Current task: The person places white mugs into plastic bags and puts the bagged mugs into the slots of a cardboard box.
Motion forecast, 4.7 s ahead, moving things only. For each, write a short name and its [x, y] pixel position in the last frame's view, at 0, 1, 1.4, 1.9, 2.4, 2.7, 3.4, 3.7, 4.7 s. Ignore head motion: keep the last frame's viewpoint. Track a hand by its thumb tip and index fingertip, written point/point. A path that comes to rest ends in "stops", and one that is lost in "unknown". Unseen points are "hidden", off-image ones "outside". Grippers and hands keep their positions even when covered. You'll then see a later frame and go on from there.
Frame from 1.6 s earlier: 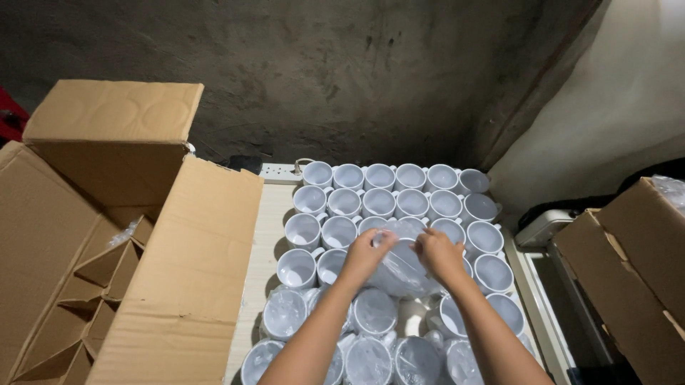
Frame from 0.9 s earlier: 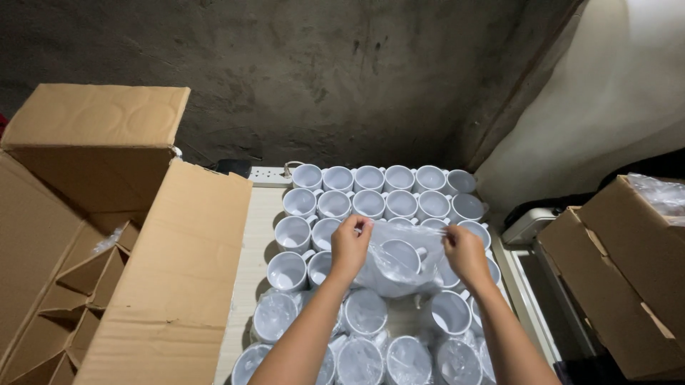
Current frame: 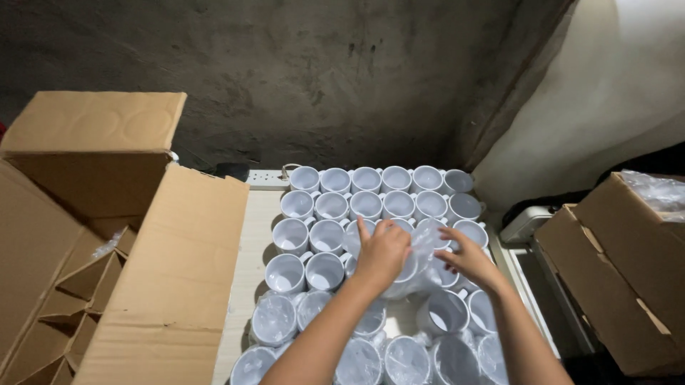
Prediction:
white mug: [399, 269] [392, 273] [386, 266] [388, 266] [391, 262] [391, 269] [396, 270] [396, 268] [390, 267]
clear plastic bag: [413, 257] [391, 268] [367, 264] [376, 267] [388, 259] [393, 269] [398, 272] [407, 273] [391, 270]
left hand: [410, 252]/[407, 244] [382, 255]/[379, 253] [351, 241]/[351, 237] [370, 245]/[367, 253] [382, 266]/[378, 265] [384, 269]/[377, 277] [405, 287]/[391, 259] [401, 274]/[390, 272] [365, 274]/[359, 250]
right hand: [437, 255]/[440, 231] [402, 265]/[403, 254] [384, 301]/[385, 273] [382, 299]/[399, 290] [384, 300]/[389, 282] [397, 257]/[400, 253] [393, 254]/[391, 243] [427, 264]/[432, 257] [399, 259]/[420, 253]

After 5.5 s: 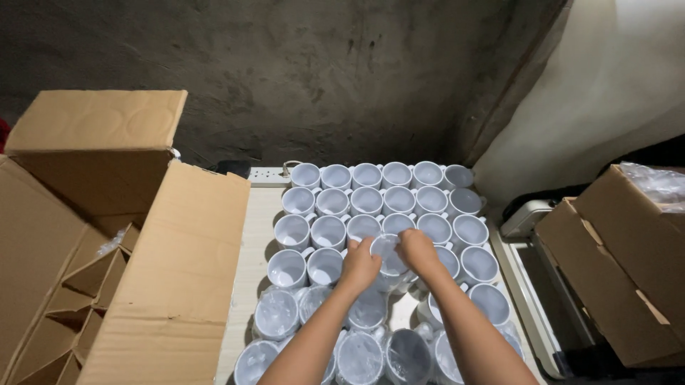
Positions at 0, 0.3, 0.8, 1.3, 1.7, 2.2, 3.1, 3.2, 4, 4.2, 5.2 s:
white mug: [390, 261] [414, 269] [430, 298] [413, 309] [414, 312] [411, 308] hidden hidden [363, 313] [363, 313] hidden
clear plastic bag: [390, 264] [414, 271] [430, 300] [413, 311] [413, 314] [412, 311] hidden hidden [363, 315] [363, 315] hidden
white mug: [433, 309] [433, 309] [433, 309] [433, 309] [433, 309] [458, 300] [462, 281] [456, 273] [363, 262] [360, 261] hidden
left hand: [376, 258]/[372, 239] [399, 264]/[396, 244] [419, 284]/[420, 263] [394, 298]/[402, 279] [397, 298]/[399, 287] [397, 290]/[399, 282] [440, 303]/[444, 286] [434, 293]/[438, 275] [369, 279]/[370, 263] [368, 279]/[371, 258] [109, 237]/[101, 228]
right hand: [400, 249]/[404, 246] [415, 255]/[421, 248] [428, 280]/[431, 270] [420, 287]/[421, 284] [421, 290]/[422, 291] [444, 318]/[455, 282] [450, 311]/[454, 258] [445, 302]/[448, 248] [378, 283]/[380, 235] [378, 288]/[378, 232] [124, 229]/[106, 208]

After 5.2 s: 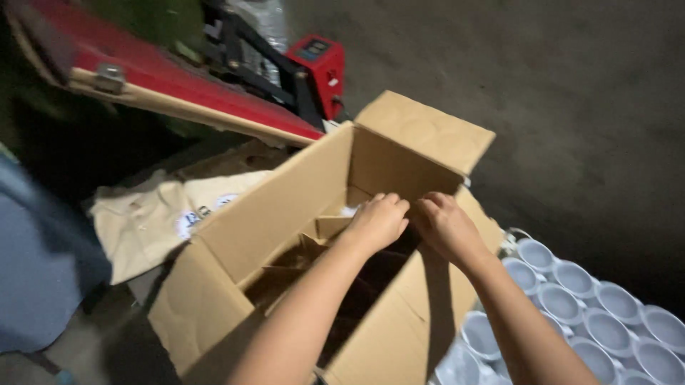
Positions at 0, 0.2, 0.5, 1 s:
left hand: [405, 222]/[402, 211] [374, 221]/[377, 215] [358, 212]/[359, 210] [363, 209]/[358, 194]
right hand: [419, 223]/[419, 201] [393, 219]/[399, 203] stops

